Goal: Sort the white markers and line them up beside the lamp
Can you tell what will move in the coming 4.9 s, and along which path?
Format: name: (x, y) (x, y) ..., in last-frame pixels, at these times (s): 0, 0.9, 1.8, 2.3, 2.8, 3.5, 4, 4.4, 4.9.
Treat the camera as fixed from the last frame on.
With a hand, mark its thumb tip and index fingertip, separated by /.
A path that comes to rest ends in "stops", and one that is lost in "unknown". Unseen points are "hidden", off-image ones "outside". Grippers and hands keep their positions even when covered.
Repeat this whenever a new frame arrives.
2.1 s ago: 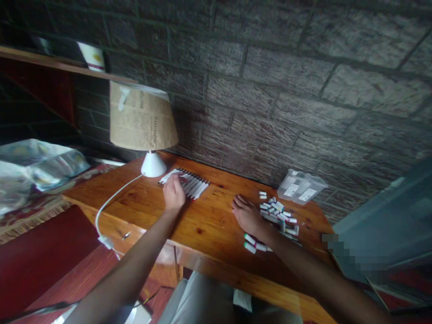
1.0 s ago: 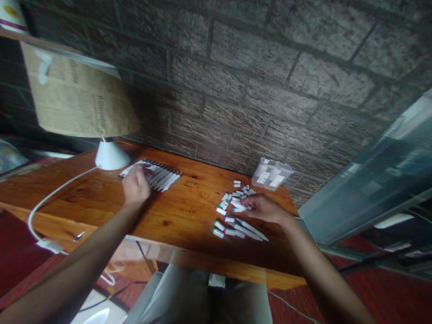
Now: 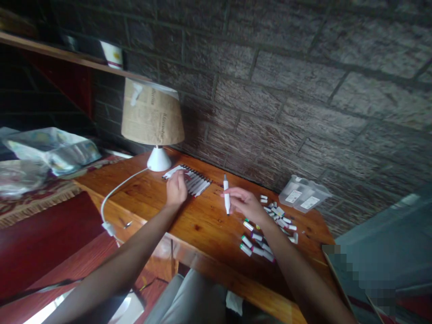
white marker: (227, 194) (206, 194) (203, 190) stops
white marker: hidden hidden hidden hidden (265, 221) (265, 221) (262, 218) (266, 211) (269, 207)
left hand: (181, 172)/(190, 174) (181, 172)/(191, 174) (182, 172)/(191, 175) (182, 172)/(191, 174) (199, 181)/(200, 183) (215, 196)/(214, 194) (213, 196)/(210, 198) (212, 195)/(211, 191) (210, 192)/(207, 186)
right hand: (228, 198)/(224, 194) (205, 190)/(205, 191) (204, 187)/(206, 183) (202, 189)/(204, 186) (241, 190)/(239, 190) (278, 220)/(274, 218) (274, 224)/(273, 224) (276, 216)/(272, 212) (280, 212)/(274, 206)

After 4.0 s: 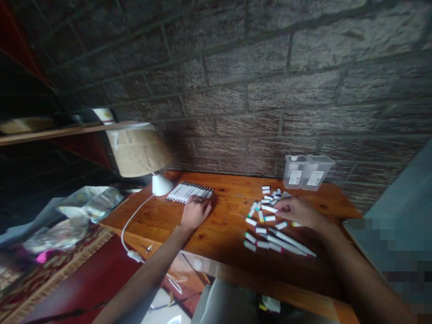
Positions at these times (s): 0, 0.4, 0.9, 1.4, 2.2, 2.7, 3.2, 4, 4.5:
white marker: (271, 210) (273, 201) (272, 197) (275, 194) (277, 196) (256, 192) (224, 201) (214, 201) (214, 201)
left hand: (210, 203)/(210, 206) (210, 203)/(210, 199) (208, 200)/(205, 196) (208, 200)/(204, 195) (207, 199)/(201, 197) (203, 196)/(200, 195) (187, 192)/(190, 195) (190, 192)/(196, 196) (192, 193)/(198, 198)
right hand: (277, 214)/(277, 214) (275, 205)/(273, 202) (273, 200)/(270, 196) (279, 191)/(275, 187) (277, 196)/(274, 190) (244, 190)/(245, 192) (218, 202)/(212, 203) (207, 201)/(207, 200) (210, 200)/(212, 199)

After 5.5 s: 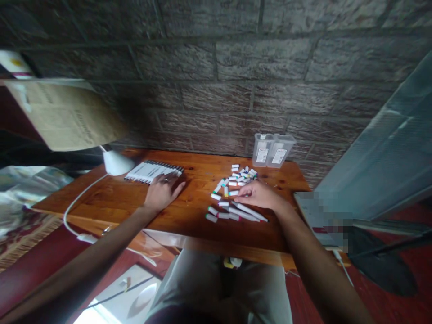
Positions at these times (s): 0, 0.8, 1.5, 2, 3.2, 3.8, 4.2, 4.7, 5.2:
white marker: (243, 214) (243, 214) (233, 208) (198, 162) (200, 170) (201, 180) (186, 183) (184, 183) (172, 183)
white marker: (250, 212) (245, 206) (246, 207) (208, 164) (223, 167) (213, 182) (212, 188) (195, 187) (182, 185)
left hand: (184, 185)/(182, 178) (179, 184)/(182, 179) (177, 183)/(181, 180) (192, 166)/(198, 168) (200, 173)/(203, 165) (200, 182)/(200, 183) (189, 176)/(182, 183) (125, 144)/(150, 141) (148, 161)/(151, 162)
right hand: (236, 201)/(236, 204) (244, 221)/(251, 218) (243, 220)/(246, 219) (197, 174)/(200, 173) (219, 164)/(220, 162) (210, 175)/(218, 166) (207, 179)/(206, 180) (192, 182)/(195, 181) (176, 182)/(180, 179)

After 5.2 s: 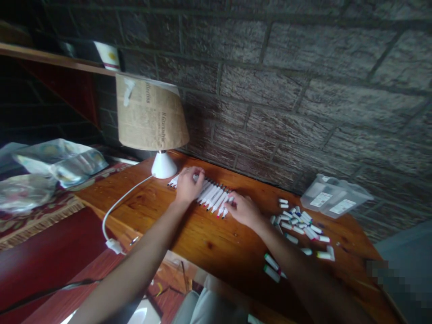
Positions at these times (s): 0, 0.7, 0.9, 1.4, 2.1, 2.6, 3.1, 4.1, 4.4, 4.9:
row of white markers: (201, 192) (204, 191) (204, 192) (206, 191) (208, 191) (208, 192) (210, 192) (213, 192) (214, 193) (217, 192)
left hand: (204, 173)/(205, 173) (180, 173)/(181, 175) (182, 177)/(183, 179) (183, 178)/(183, 177) (195, 187)/(195, 178) (198, 189)/(198, 178) (199, 188)/(197, 178) (200, 187)/(196, 175) (199, 186)/(195, 176) (195, 178)/(193, 173)
right hand: (226, 203)/(228, 200) (223, 212)/(221, 206) (225, 211)/(223, 205) (230, 214)/(227, 204) (223, 217)/(221, 202) (221, 218)/(218, 202) (224, 218)/(221, 202) (224, 218)/(222, 204) (228, 217)/(226, 206) (259, 211)/(254, 201)

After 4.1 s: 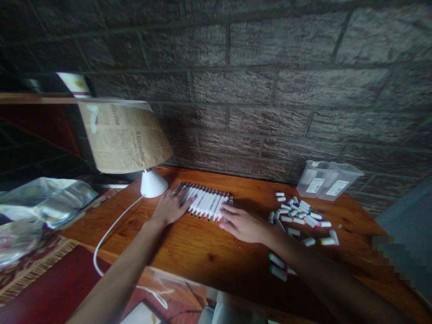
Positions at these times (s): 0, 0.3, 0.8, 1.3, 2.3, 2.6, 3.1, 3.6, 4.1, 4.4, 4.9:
white marker: (226, 212) (226, 213) (229, 208) (229, 208) (229, 208) (229, 208) (240, 210) (251, 212) (276, 199) (278, 193) (277, 195)
left hand: (193, 199)/(188, 188) (192, 198)/(187, 188) (186, 191)/(184, 186) (241, 211)/(238, 205) (278, 194)/(272, 199) (283, 205)/(283, 206) (239, 194)/(233, 193) (255, 204)/(252, 202) (273, 191)/(273, 189) (270, 189)/(272, 183) (272, 190)/(272, 185)
right hand: (221, 227)/(218, 212) (225, 224)/(222, 213) (255, 212)/(249, 203) (311, 202)/(304, 211) (305, 207)/(299, 207) (293, 223)/(289, 221) (293, 222)/(289, 222) (295, 218)/(290, 219) (298, 214)/(294, 215) (297, 215)/(292, 215) (292, 228)/(287, 221)

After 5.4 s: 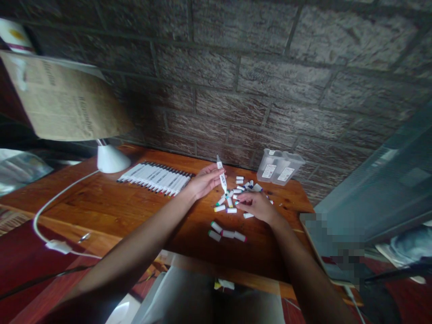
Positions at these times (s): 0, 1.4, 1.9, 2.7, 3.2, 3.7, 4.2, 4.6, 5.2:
white marker: (222, 176) (213, 170) (213, 172) (213, 172) (216, 172) (224, 181) (225, 180) (227, 180) (230, 182)
left hand: (223, 172)/(222, 169) (216, 162)/(218, 163) (217, 163)/(219, 166) (217, 163)/(218, 167) (219, 165)/(219, 167) (229, 182)/(225, 178) (231, 183)/(228, 178) (232, 184)/(230, 179) (237, 189)/(234, 184)
right hand: (237, 207)/(235, 201) (223, 210)/(224, 207) (230, 204)/(230, 204) (226, 211)/(225, 206) (258, 190)/(257, 191) (256, 190)/(255, 190) (249, 187)/(246, 187) (239, 193)/(240, 190) (236, 195)/(239, 196)

